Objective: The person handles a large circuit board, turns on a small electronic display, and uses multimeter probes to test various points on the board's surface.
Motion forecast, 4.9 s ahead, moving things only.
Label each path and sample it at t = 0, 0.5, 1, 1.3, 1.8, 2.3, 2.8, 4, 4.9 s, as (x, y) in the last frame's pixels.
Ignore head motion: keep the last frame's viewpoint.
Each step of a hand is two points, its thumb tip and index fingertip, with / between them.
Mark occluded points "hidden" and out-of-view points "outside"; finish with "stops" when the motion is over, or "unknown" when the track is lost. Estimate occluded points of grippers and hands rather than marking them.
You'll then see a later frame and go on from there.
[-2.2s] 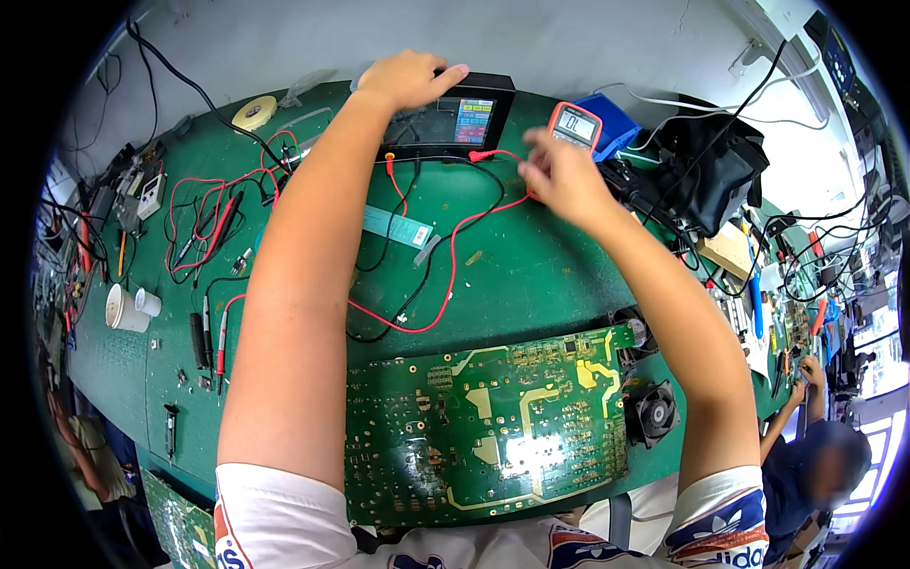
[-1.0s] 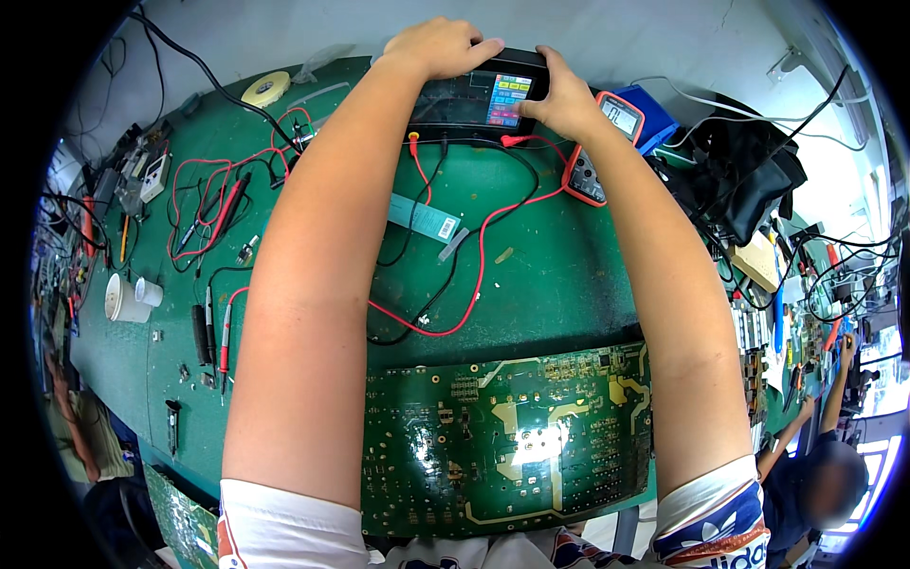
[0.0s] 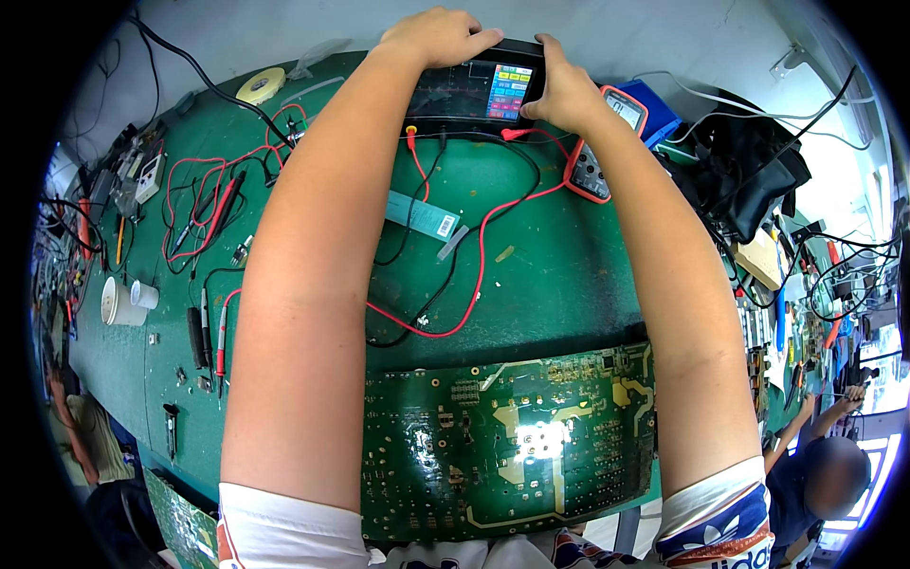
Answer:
right hand: (524, 113)/(543, 39) (521, 111)/(546, 33) (528, 113)/(546, 36) (571, 110)/(595, 87) unknown

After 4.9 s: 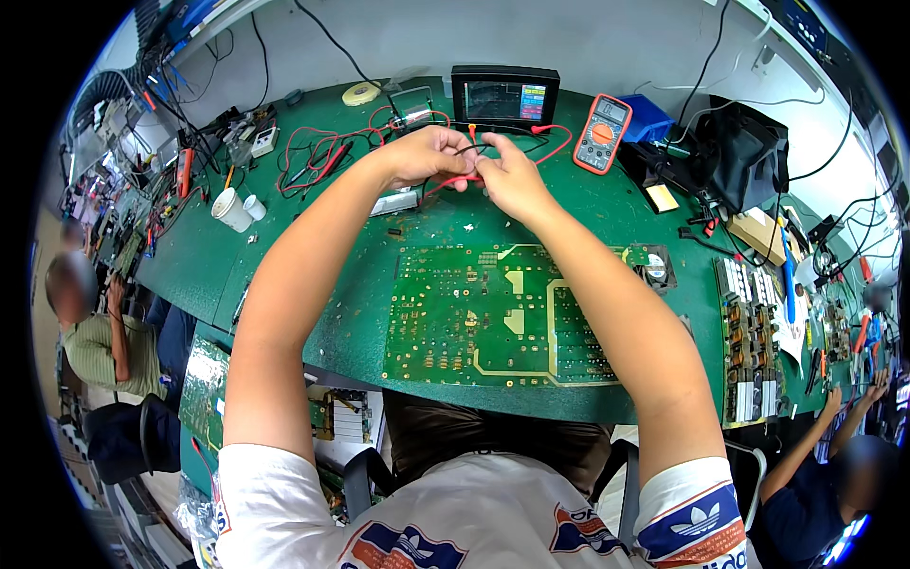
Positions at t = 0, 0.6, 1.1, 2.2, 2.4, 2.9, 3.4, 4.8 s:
red and grey test probe: (329, 231) (329, 231) (329, 231) (329, 231) (329, 231) hidden hidden (368, 218)
small white rectangular box: (395, 203) (410, 207) (401, 202) hidden hidden (347, 183) stops
left hand: (472, 167)/(471, 166) (419, 215)/(420, 187) (404, 216)/(415, 190) (359, 189)/(374, 171) (355, 182)/(367, 168) (357, 224)/(359, 212) (362, 192)/(367, 185) (354, 212)/(359, 208)
right hand: (475, 171)/(484, 142) (480, 176)/(489, 175) (488, 176)/(492, 176) (506, 205)/(517, 205) (508, 202)/(518, 203) (517, 178)/(522, 186) (525, 180)/(524, 193) (536, 145)/(531, 159)

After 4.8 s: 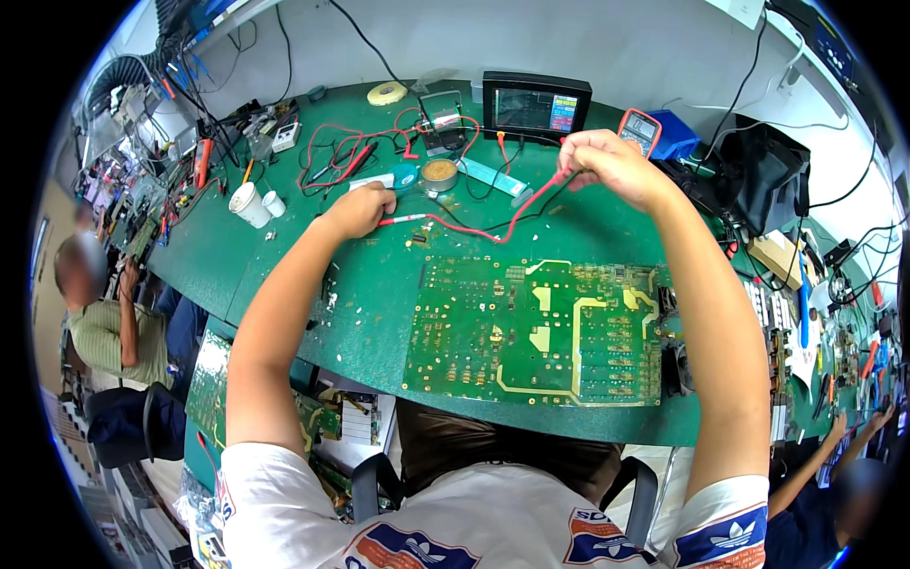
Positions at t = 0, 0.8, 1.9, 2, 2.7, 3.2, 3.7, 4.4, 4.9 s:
red and grey test probe: (394, 220) (320, 147) (634, 270) (657, 283) (648, 365) (630, 374) stops
left hand: (378, 212)/(383, 209) (305, 139)/(320, 152) (625, 260)/(624, 265) (609, 276)/(613, 275) (581, 401)/(580, 380) (563, 400)/(549, 384) (560, 400)/(548, 388) (551, 407)/(555, 385) (552, 409)/(551, 389)
right hand: (573, 158)/(567, 172) (631, 119)/(629, 108) (653, 230)/(625, 225) (681, 239)/(661, 241) (687, 349)/(663, 345) (637, 381)/(624, 361) stops

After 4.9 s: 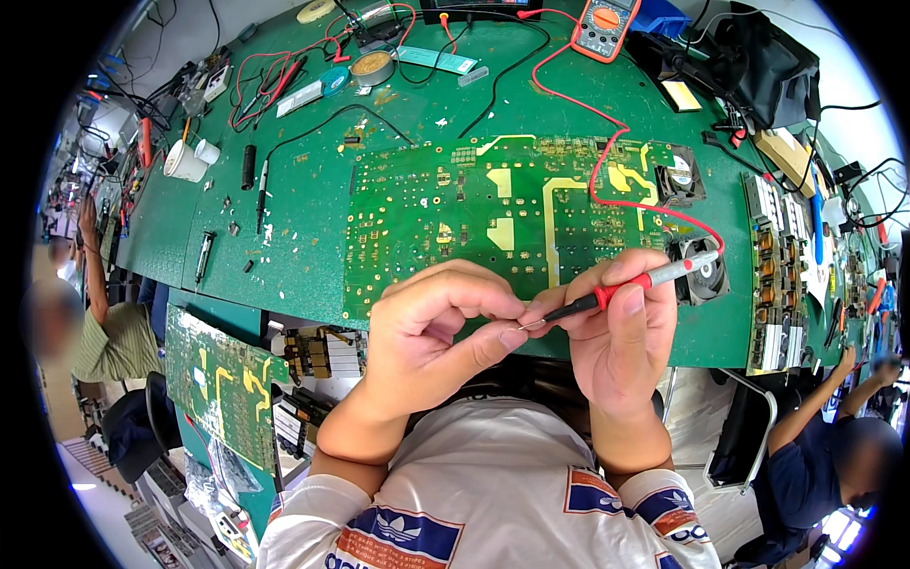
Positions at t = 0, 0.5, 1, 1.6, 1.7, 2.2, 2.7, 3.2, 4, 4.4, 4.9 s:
red and grey test probe: (623, 289) (620, 296) (622, 296) (706, 276) (710, 275) (698, 279) (692, 277) (633, 311) (603, 319) (595, 321) (596, 326)
black and grey test probe: (262, 195) (262, 195) (262, 195) (262, 195) (262, 197) (262, 203) (322, 226) (506, 298) (522, 294) (520, 294) (504, 293)
left hand: (516, 334)/(511, 306) (522, 333)/(518, 306) (526, 330)/(519, 305) (465, 166)/(450, 151) (350, 101)/(334, 101) (264, 196)/(246, 189) (250, 78)/(254, 72) (560, 353)/(558, 313) (565, 356)/(551, 336) (561, 358)/(543, 337) (555, 356)/(539, 332)
right hand: (633, 289)/(610, 270) (629, 296)/(612, 277) (630, 299)/(612, 280) (728, 270)/(697, 260) (737, 268)/(707, 259) (715, 279)/(694, 271) (717, 276)/(683, 267) (651, 326)/(635, 302) (627, 320)/(613, 305) (623, 316)/(604, 304) (613, 341)/(601, 316)

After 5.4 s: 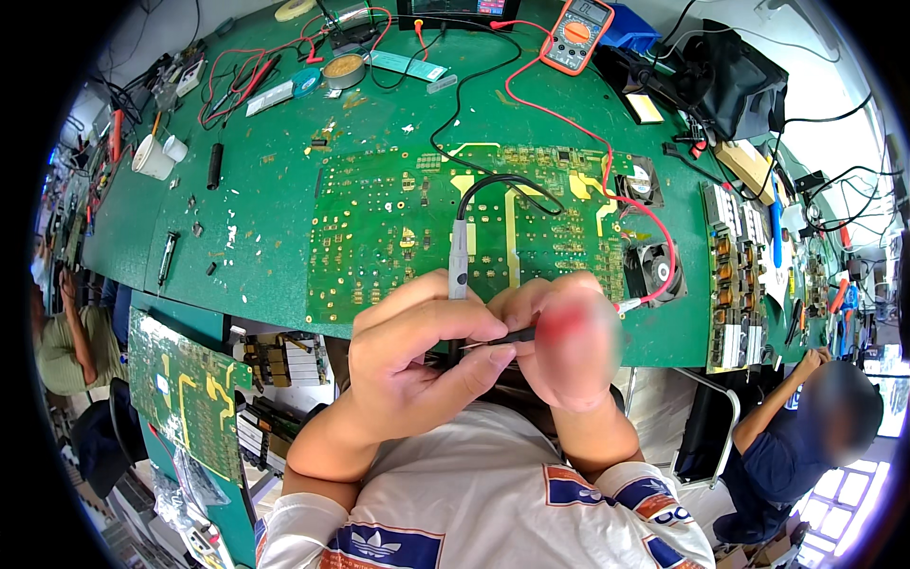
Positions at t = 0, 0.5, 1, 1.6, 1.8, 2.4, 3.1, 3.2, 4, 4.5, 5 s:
red and grey test probe: (555, 327) (547, 330) (541, 325) (592, 282) (555, 285) (540, 285) (649, 310) (687, 278) (656, 283) (660, 299) (645, 287)
black and grey test probe: (456, 296) (452, 296) (445, 293) (398, 267) (419, 285) (449, 299) (344, 287) (318, 272) (442, 303) (465, 337) (470, 303)
left hand: (506, 348)/(494, 325) (497, 346)/(491, 322) (493, 340)/(482, 315) (415, 294)/(399, 227) (442, 312)/(421, 260) (469, 328)/(458, 284) (328, 279)/(363, 271) (297, 264)/(329, 252) (500, 298)/(480, 268) (528, 324)/(524, 287) (525, 301)/(507, 277)
right hand: (561, 335)/(546, 312) (521, 344)/(516, 313) (518, 338)/(512, 304) (549, 314)/(573, 264) (495, 336)/(523, 276) (485, 327)/(505, 291) (635, 309)/(610, 270) (714, 289)/(676, 246) (644, 282)/(621, 283) (624, 301)/(620, 298) (605, 290)/(609, 288)

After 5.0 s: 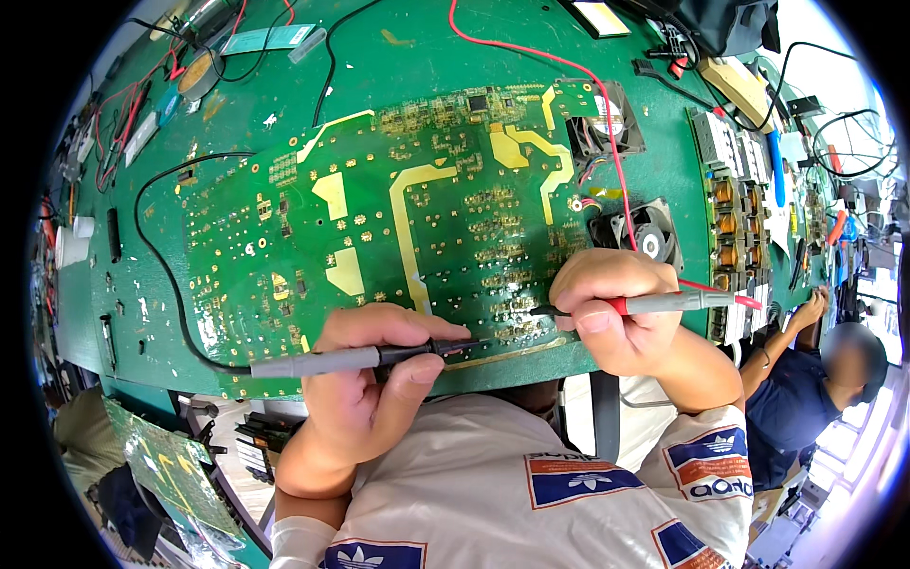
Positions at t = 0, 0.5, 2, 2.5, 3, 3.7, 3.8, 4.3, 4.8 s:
red and grey test probe: (626, 304) (621, 305) (614, 317) (608, 319) (600, 313) (591, 312) stops
black and grey test probe: (375, 356) (404, 367) (428, 411) (429, 405) (415, 391) (409, 388) stops
left hand: (437, 361)/(408, 325) (453, 363)/(434, 330) (481, 389)/(464, 355) (479, 388)/(466, 354) (468, 378)/(458, 350) (462, 371)/(448, 346) stops
right hand: (564, 315)/(571, 307) (572, 304)/(566, 297) (549, 329)/(553, 311) (544, 330)/(550, 314) (537, 321)/(542, 312) (530, 322)/(538, 313) (529, 327)/(539, 312) (530, 323)/(540, 314) (536, 319)/(543, 310)

